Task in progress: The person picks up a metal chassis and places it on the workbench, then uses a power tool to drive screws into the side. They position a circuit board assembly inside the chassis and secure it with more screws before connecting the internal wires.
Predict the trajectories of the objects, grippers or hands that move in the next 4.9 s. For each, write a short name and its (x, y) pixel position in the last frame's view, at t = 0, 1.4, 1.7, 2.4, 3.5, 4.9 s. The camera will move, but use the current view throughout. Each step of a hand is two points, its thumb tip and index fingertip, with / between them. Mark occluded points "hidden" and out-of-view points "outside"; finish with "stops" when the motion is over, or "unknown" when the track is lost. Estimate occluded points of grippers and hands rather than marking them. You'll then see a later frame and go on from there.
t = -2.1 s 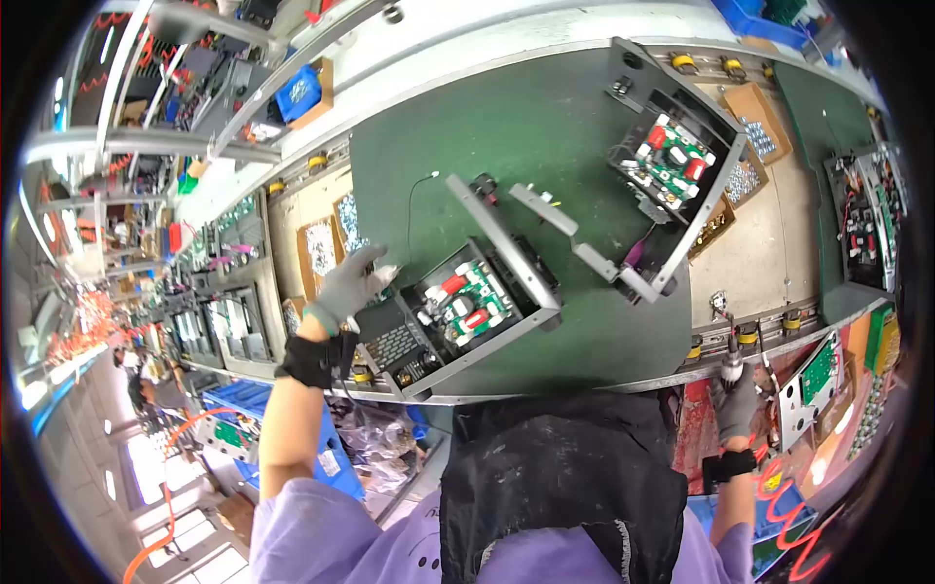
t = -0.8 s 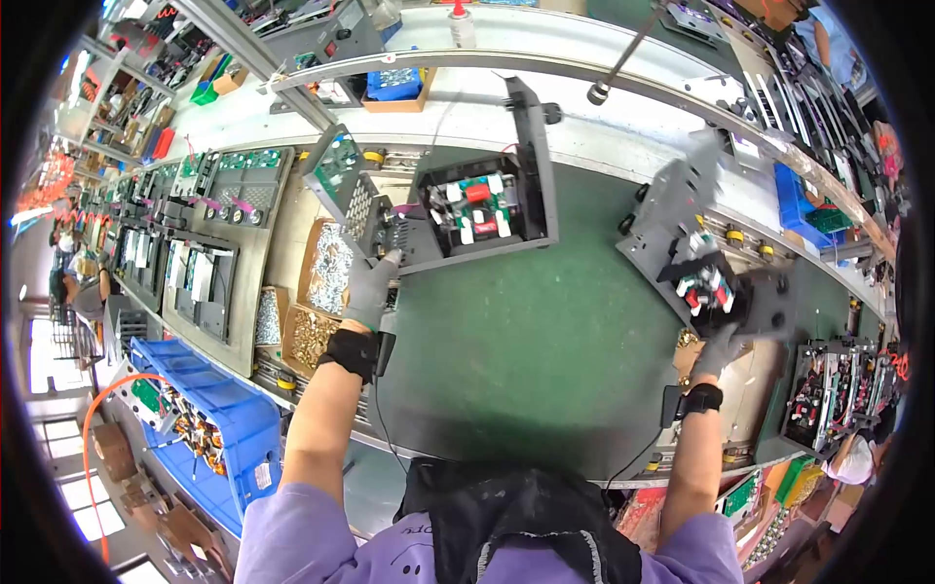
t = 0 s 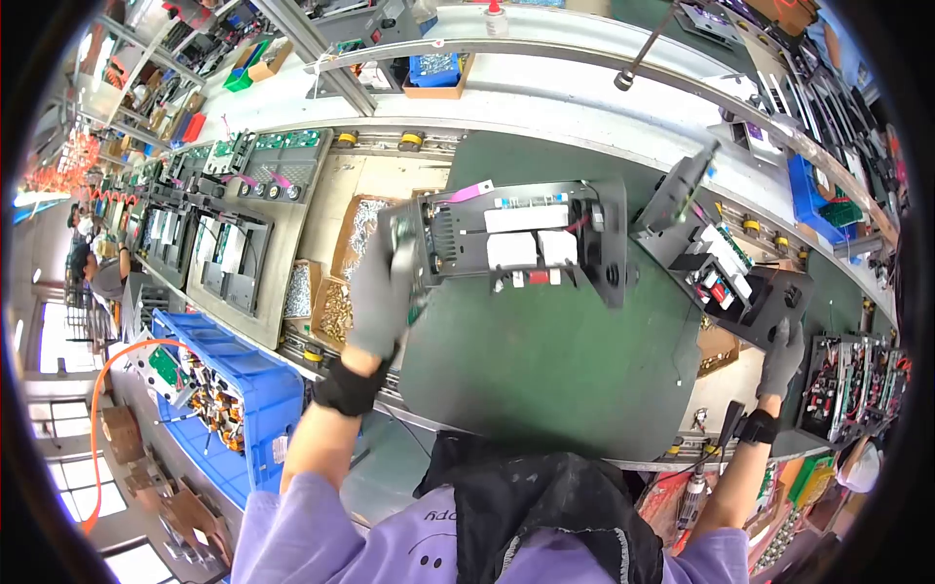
dark metal chassis with electronics: (511, 241) (563, 347) stops
dark metal chassis with electronics: (719, 263) (724, 372) stops
pneumatic screwdriver with coiled hose: (694, 493) (682, 505) (660, 515) (673, 496) (544, 367) (697, 482)
left hand: (407, 247)/(398, 233) (413, 235)/(412, 227) (373, 231)/(378, 225) (510, 344)/(527, 342) (531, 327)/(551, 329) (584, 377)/(598, 388)
right hand: (783, 318)/(786, 315) (709, 484)/(697, 481) (687, 505)/(690, 504) (715, 493)/(756, 415) (566, 349)/(625, 324) (716, 474)/(778, 408)

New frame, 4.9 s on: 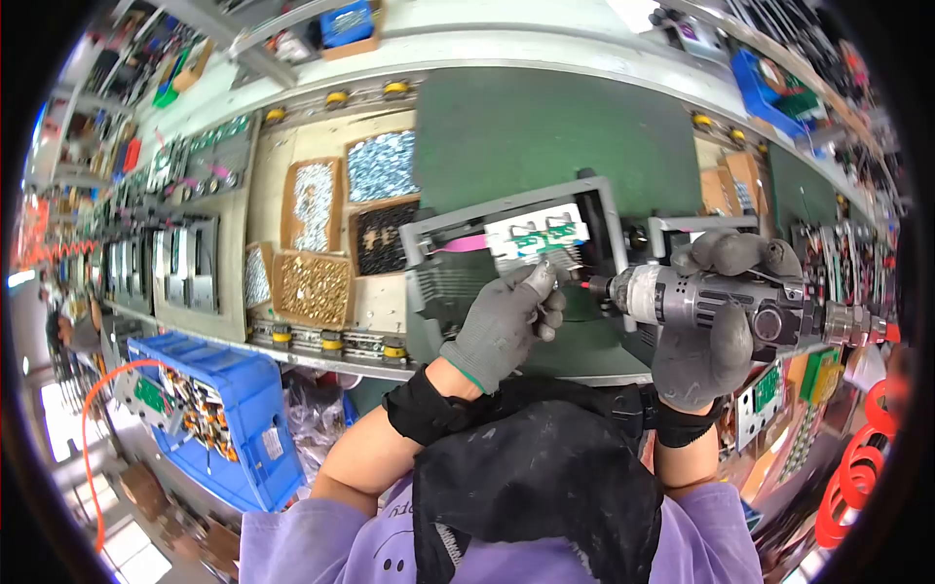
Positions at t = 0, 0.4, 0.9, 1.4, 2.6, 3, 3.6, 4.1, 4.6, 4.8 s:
pneumatic screwdriver with coiled hose: (716, 304) (814, 332) (820, 262) (804, 275) (807, 236) (816, 228) (812, 233) (802, 246) (804, 256) (809, 259)
left hand: (546, 267)/(567, 281) (697, 277)/(695, 314) (709, 253)/(705, 248) (691, 243)/(690, 239) (684, 243)/(681, 243) (682, 248)/(679, 250) (708, 248)/(698, 235) (707, 241)/(699, 238) stops
right hand: (733, 323)/(779, 237) (831, 349)/(845, 294) (804, 258)/(813, 238) (807, 271)/(798, 257) (802, 229)/(794, 212) (800, 225)/(806, 203) (800, 228)/(794, 215) (797, 243)/(784, 227) (804, 254)/(802, 243) (812, 258)/(807, 245)

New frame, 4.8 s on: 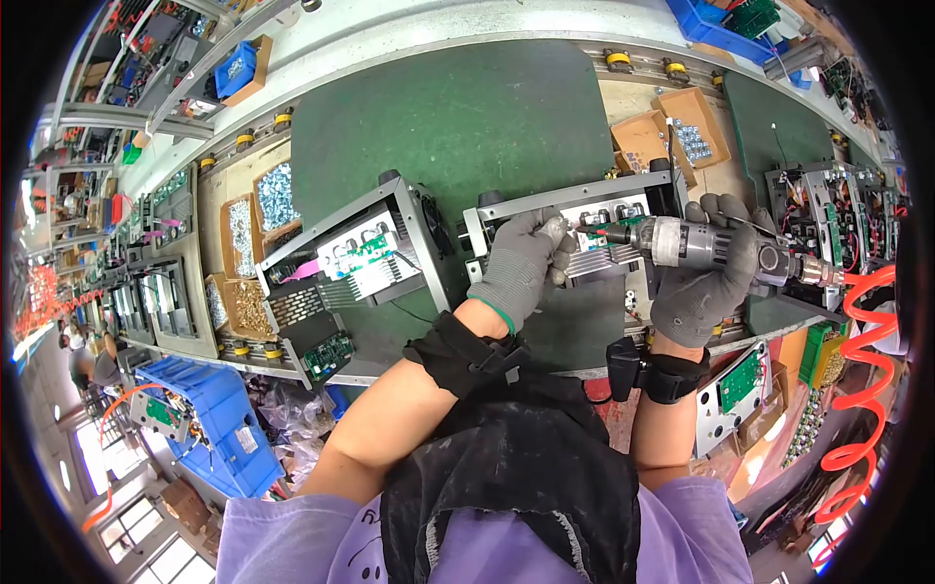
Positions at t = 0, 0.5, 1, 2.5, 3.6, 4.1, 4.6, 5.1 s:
dark metal chassis with electronics: (355, 270) (355, 270) (355, 270) (355, 270) (388, 269) (369, 270) stops
pneumatic screwdriver with coiled hose: (704, 247) (691, 248) (674, 245) (409, 467) (559, 484) stops
pneumatic driver with long socket shaft: hidden hidden hidden hidden hidden hidden (371, 189) (411, 178)
left hand: (559, 222)/(568, 226) (554, 225)/(569, 228) (561, 226)/(576, 223) (431, 359)/(454, 335) (296, 281)/(265, 258) (282, 283)/(255, 258) (292, 283)/(269, 257) (294, 279)/(266, 256)
right hand: (747, 231)/(748, 208) (743, 232)/(747, 204) (689, 227)/(724, 184) (676, 260)/(722, 211) (347, 79)/outside unknown

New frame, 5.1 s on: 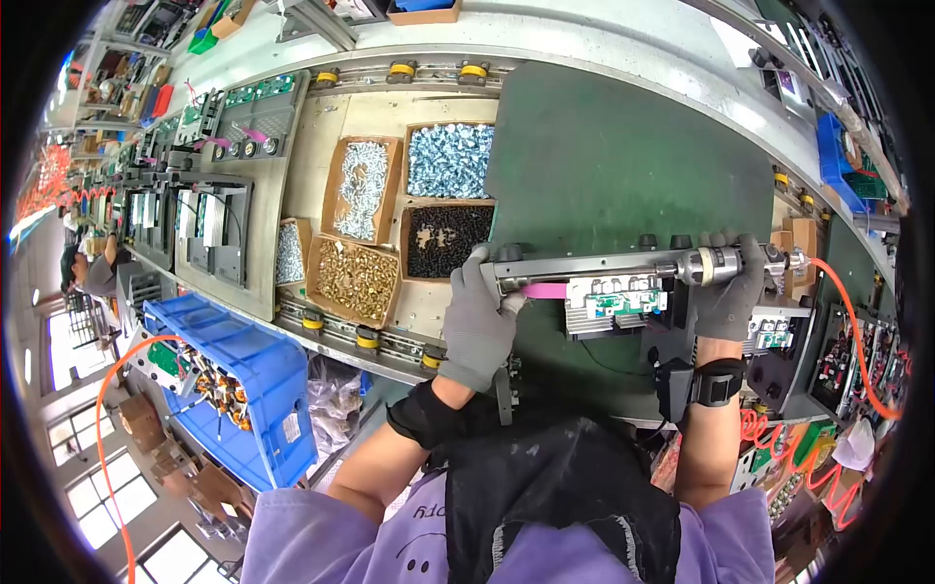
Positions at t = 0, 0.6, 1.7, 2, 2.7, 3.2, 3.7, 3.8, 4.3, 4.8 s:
dark metal chassis with electronics: (602, 314) (603, 312) (574, 304) (574, 304) (574, 304) (569, 304) (534, 240) (533, 238) (528, 228) (533, 235)
dark metal chassis with electronics: (765, 343) (765, 343) (765, 343) (765, 343) (765, 343) (765, 343) (782, 329) (770, 304) (740, 271) (740, 271)
pneumatic driver with long socket shaft: (719, 264) (745, 272) (812, 319) (817, 317) hidden (796, 26) stops
left hand: (519, 295)/(481, 252) (512, 294)/(478, 251) (709, 323)/(716, 285) (707, 326)/(711, 284) (457, 373)/(409, 324) (483, 295)/(459, 233) (453, 332)/(475, 311) (486, 352)/(501, 329) (492, 303)/(483, 282) (505, 176)/(508, 155)
right hand: (746, 238)/(736, 234) (788, 255)/(775, 237) (837, 309)/(826, 298) (844, 308)/(836, 296) unknown

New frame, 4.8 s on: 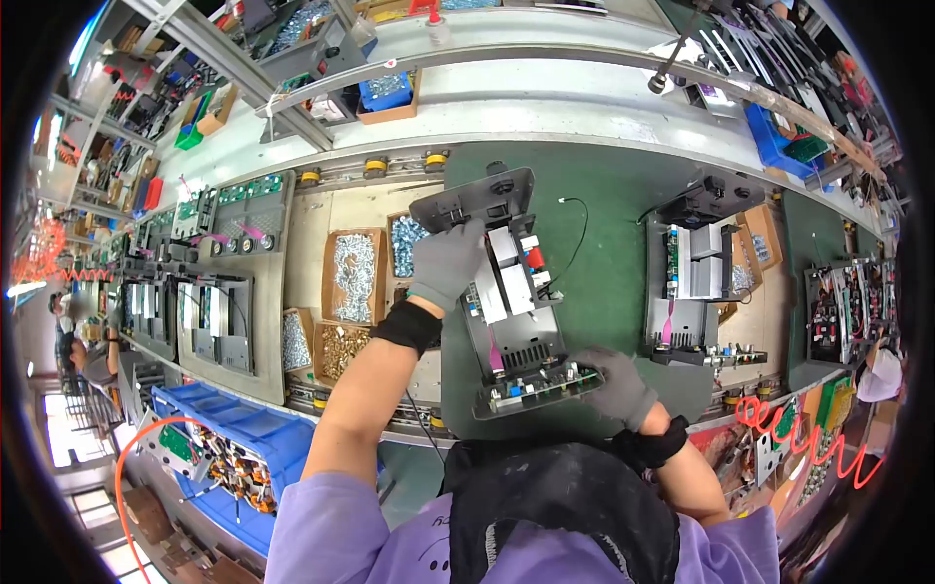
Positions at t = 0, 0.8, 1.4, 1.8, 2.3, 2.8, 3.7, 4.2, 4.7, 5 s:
dark metal chassis with electronics: (505, 289) (522, 321) stops
silver plate with green circuit board and red wires: (774, 445) (774, 445) (774, 445) (774, 445) (774, 445) (785, 436) (743, 515) (809, 330) (697, 113) (675, 114)
left hand: (475, 246)/(474, 228) (352, 294)/(371, 295) (348, 378)/(363, 369) (489, 375)/(486, 341) (663, 397)/(645, 358) (751, 474)/(748, 459) (704, 536)/(718, 496) (815, 342)/(789, 328) (716, 147)/(695, 151) (691, 131)/(684, 149)
right hand: (565, 394)/(566, 360) (675, 399)/(683, 367) (715, 316)/(708, 302) (715, 373)/(733, 350) (751, 465)/(751, 466) (785, 458)/(778, 458) outside/(721, 551) (850, 404)/(827, 372) (757, 279)/(750, 257) (674, 252)/(661, 236)

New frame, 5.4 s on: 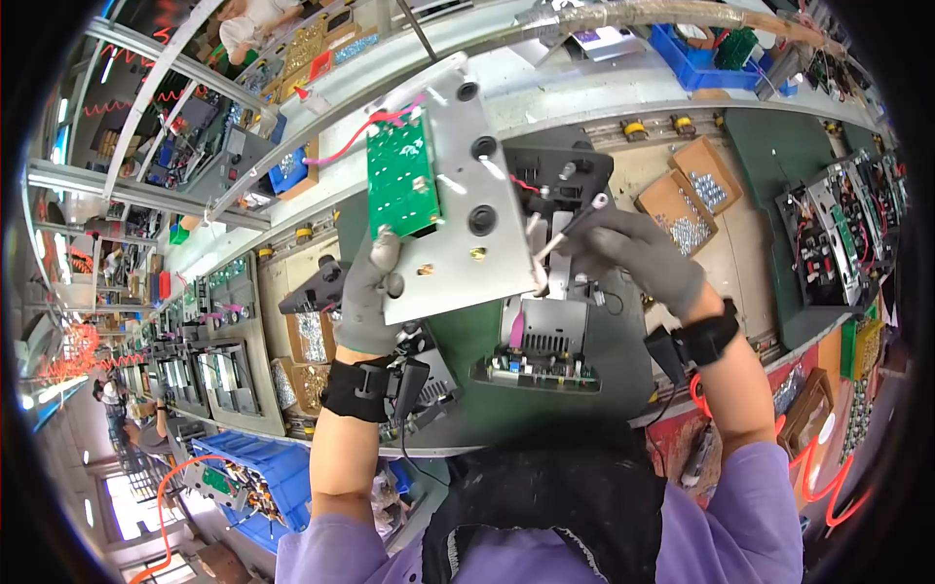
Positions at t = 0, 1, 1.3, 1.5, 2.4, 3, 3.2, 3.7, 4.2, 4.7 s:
dark metal chassis with electronics: (551, 285) (544, 298) (534, 301) (529, 302) (535, 287) (537, 285) (537, 285) (536, 282) (498, 298) (494, 302)
silver plate with green circuit board and red wires: (443, 193) (553, 266) (544, 271) (531, 272) (537, 277) (539, 280) (533, 277) (530, 274) (520, 277) (517, 280)
left hand: (393, 236)/(413, 218) (522, 329)/(511, 269) (510, 334)/(500, 273) (498, 333)/(491, 273) (507, 250)/(507, 236) (504, 245)/(495, 254) (509, 259)/(490, 252) (509, 259)/(497, 249) (490, 339)/(484, 358) (488, 334)/(480, 356)
right hand: (587, 254)/(567, 250) (586, 430)/(563, 414) (578, 438)/(556, 423) (578, 437)/(558, 422) (550, 152)/(545, 139) (599, 170)/(587, 140) (610, 175)/(607, 147) (605, 189)/(605, 171) (573, 365)/(573, 361) (626, 342)/(621, 340)

